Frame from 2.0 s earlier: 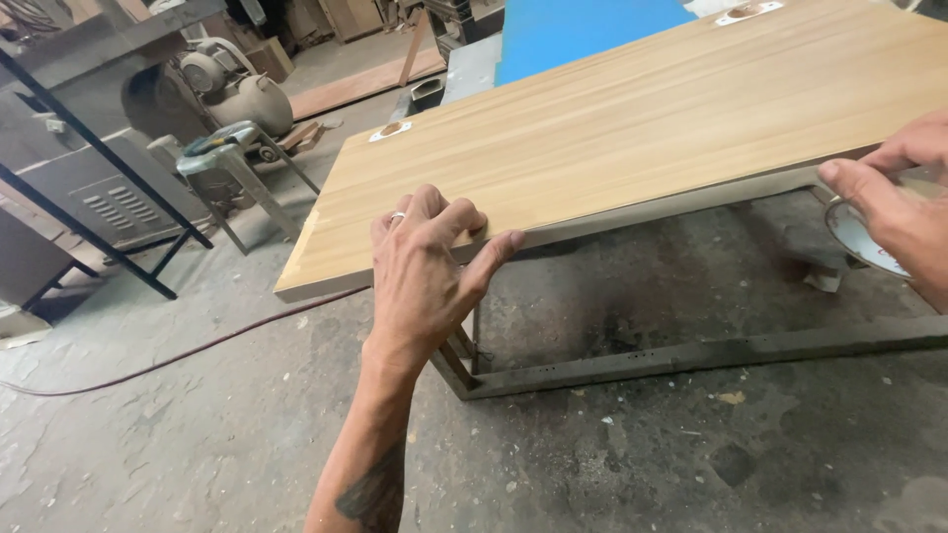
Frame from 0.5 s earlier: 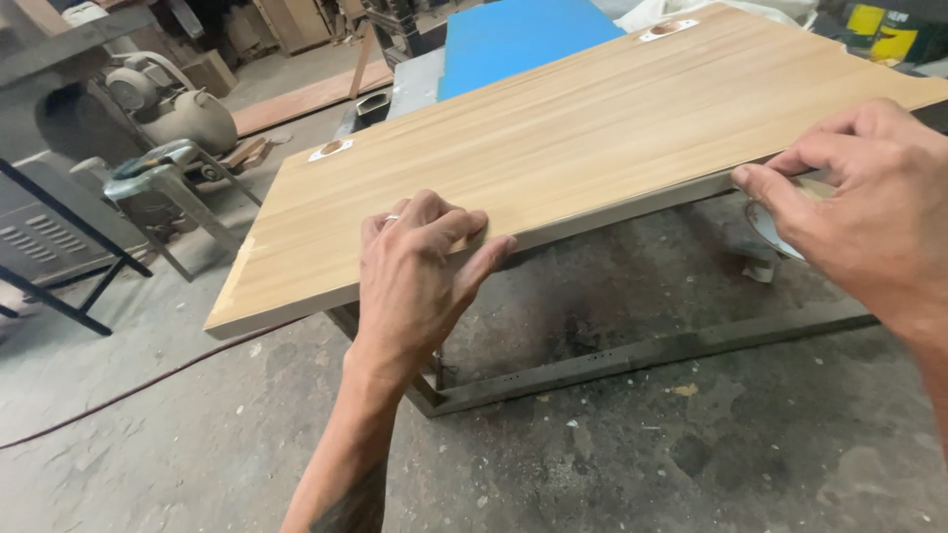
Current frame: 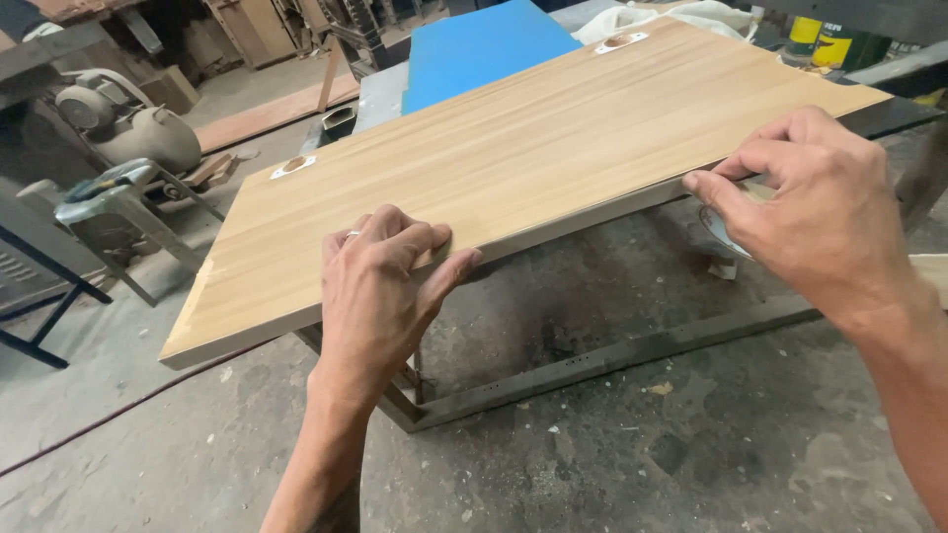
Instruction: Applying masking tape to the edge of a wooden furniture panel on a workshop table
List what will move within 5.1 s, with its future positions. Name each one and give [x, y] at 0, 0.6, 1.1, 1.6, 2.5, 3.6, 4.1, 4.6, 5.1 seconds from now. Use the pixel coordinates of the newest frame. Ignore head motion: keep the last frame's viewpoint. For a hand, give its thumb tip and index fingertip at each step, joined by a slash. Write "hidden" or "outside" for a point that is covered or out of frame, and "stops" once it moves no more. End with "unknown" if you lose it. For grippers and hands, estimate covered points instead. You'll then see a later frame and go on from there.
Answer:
masking tape roll: [736, 218] [739, 217] [741, 208] [741, 205] [740, 201] [874, 175] [858, 167] [851, 164] [853, 161]
left hand: [475, 259]/[451, 254] [560, 229]/[524, 238] [557, 227]/[520, 241] [618, 205]/[573, 230] [622, 196]/[589, 220] [652, 191]/[611, 215] [649, 199]/[614, 214] [651, 195]/[614, 213] [702, 170]/[646, 205]
right hand: [693, 177]/[719, 176] [702, 187]/[728, 178] [696, 176]/[718, 177] [697, 176]/[727, 171] [697, 177]/[723, 175] [808, 161]/[834, 152] [792, 144]/[828, 140] stops

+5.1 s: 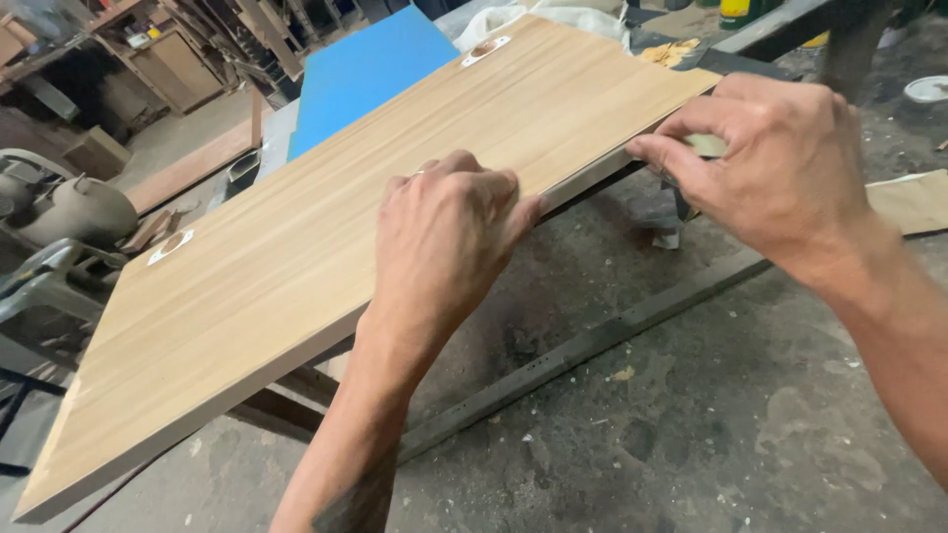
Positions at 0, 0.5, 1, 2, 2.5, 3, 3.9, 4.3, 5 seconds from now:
masking tape roll: [696, 154] [703, 151] [703, 150] [725, 159] [708, 147] [706, 146] [705, 141] [711, 146] [729, 148]
left hand: [541, 196]/[491, 244] [544, 199]/[496, 236] [554, 191]/[509, 216] [582, 186]/[532, 202] [584, 185]/[529, 205] [576, 164]/[521, 209] [591, 176]/[535, 207] [599, 171]/[544, 194] [608, 163]/[554, 196]
right hand: [631, 143]/[664, 137] [633, 139]/[660, 128] [633, 137]/[662, 126] [652, 149]/[678, 139] [637, 134]/[664, 127] [638, 135]/[666, 124] [642, 134]/[664, 130] [649, 133]/[677, 129] [673, 135]/[699, 126]

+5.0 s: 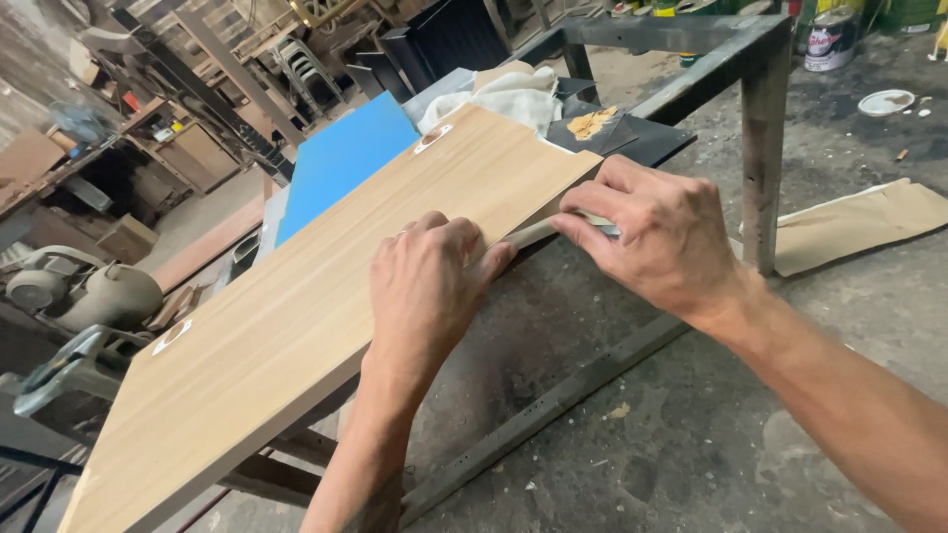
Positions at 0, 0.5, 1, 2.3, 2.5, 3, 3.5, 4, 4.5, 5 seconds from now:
masking tape roll: [598, 227] [589, 212] [587, 210] [656, 168] stops
left hand: [508, 245]/[465, 277] [505, 238]/[464, 282] [508, 233]/[463, 285] [532, 217]/[493, 256] [532, 216]/[493, 256] [536, 218]/[492, 257] [532, 217]/[495, 257] [563, 211]/[521, 213] stops
right hand: [552, 220]/[571, 211] [546, 212]/[570, 204] [545, 209]/[570, 203] [606, 176]/[615, 173] [601, 172]/[610, 166] [606, 175]/[621, 182] [599, 169]/[617, 176] stops

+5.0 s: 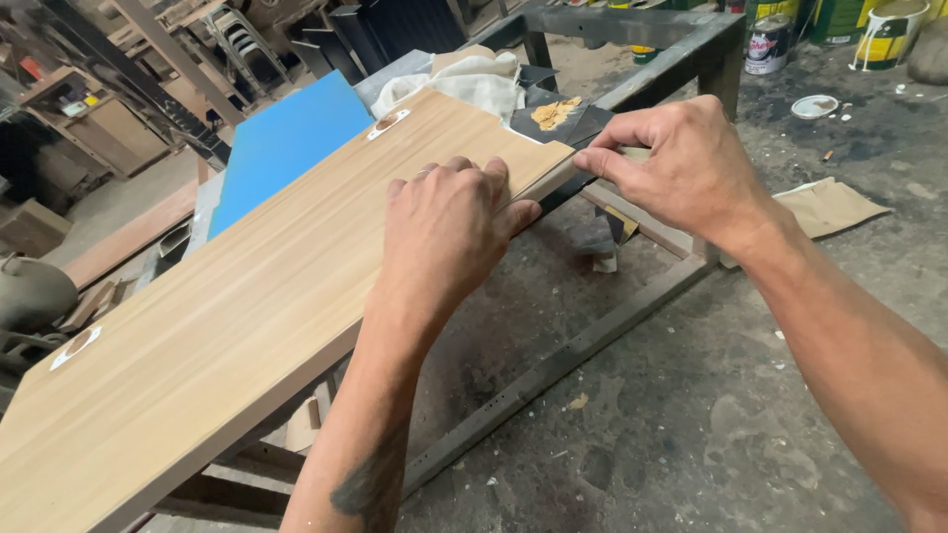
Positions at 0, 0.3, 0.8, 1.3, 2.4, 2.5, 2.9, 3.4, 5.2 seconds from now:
masking tape roll: [634, 154] [633, 155] [634, 156] [633, 156] [632, 155] [631, 155] [631, 153] [613, 168] hidden
left hand: [536, 208]/[485, 210] [518, 191]/[482, 221] [533, 189]/[487, 218] [532, 189]/[486, 219] [530, 188]/[486, 218] [529, 187]/[486, 219] [525, 183]/[484, 222] [509, 202]/[505, 192] outside
right hand: [575, 159]/[590, 163] [575, 155]/[588, 161] [577, 156]/[587, 160] [576, 155]/[586, 159] [575, 156]/[586, 158] [574, 155]/[586, 157] [585, 145]/[581, 150] [589, 135]/[579, 143] unknown

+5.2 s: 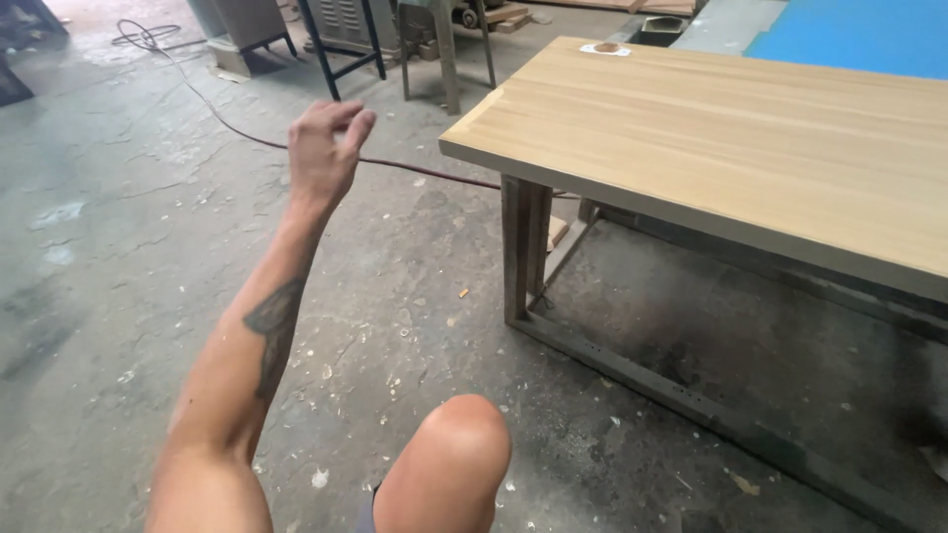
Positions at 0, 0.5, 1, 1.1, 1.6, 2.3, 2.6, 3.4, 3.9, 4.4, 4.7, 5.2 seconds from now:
left hand: [391, 119]/[385, 111] [480, 156]/[516, 181] [506, 250]/[514, 278] [558, 295]/[561, 315] outside outside outside outside outside outside outside outside

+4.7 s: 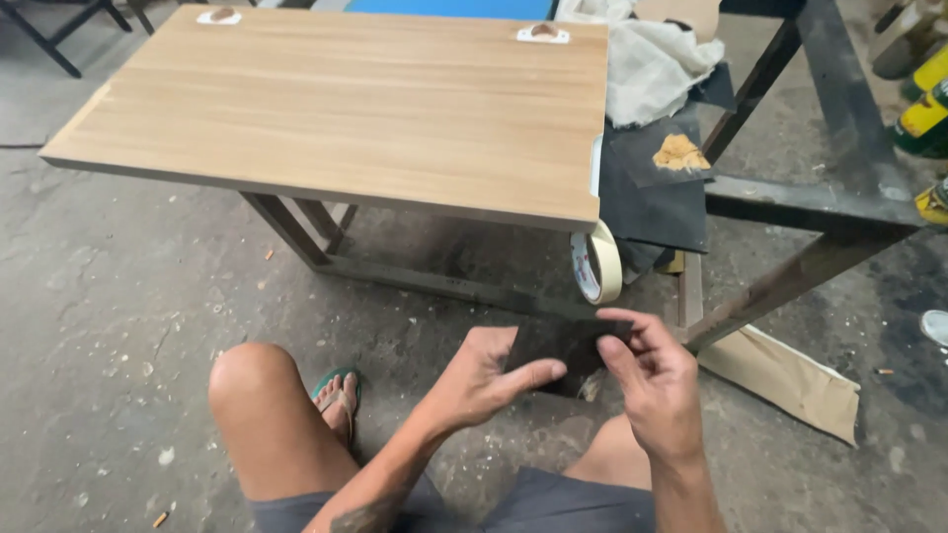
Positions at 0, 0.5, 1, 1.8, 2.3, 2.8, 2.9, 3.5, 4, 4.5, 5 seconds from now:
masking tape roll: [595, 262] [595, 262] [638, 260] [640, 261] [658, 247] [670, 242] [668, 242] [669, 242] [653, 237] [650, 239] [674, 239]
dark flat scraper blade: [560, 357] [523, 321] [538, 266] [549, 265] [561, 256] [563, 252] [562, 252] [568, 254] [571, 260] [570, 259] [571, 271]
left hand: [558, 365]/[519, 375] [517, 316]/[509, 336] [531, 267]/[542, 262] [540, 267]/[551, 255] [544, 269]/[555, 251] [540, 272]/[552, 253] [541, 271]/[550, 253] [546, 275]/[546, 255] [553, 279]/[550, 256] [552, 279]/[550, 256] [548, 292]/[552, 272]
right hand: [609, 339]/[607, 322] [617, 299]/[635, 276] [626, 275]/[636, 273] [626, 282]/[640, 285] [612, 276]/[618, 273] [621, 273]/[624, 269] [621, 273]/[626, 268] [624, 276]/[615, 264] [611, 267]/[600, 263] [610, 276]/[598, 265] [630, 275]/[619, 267]

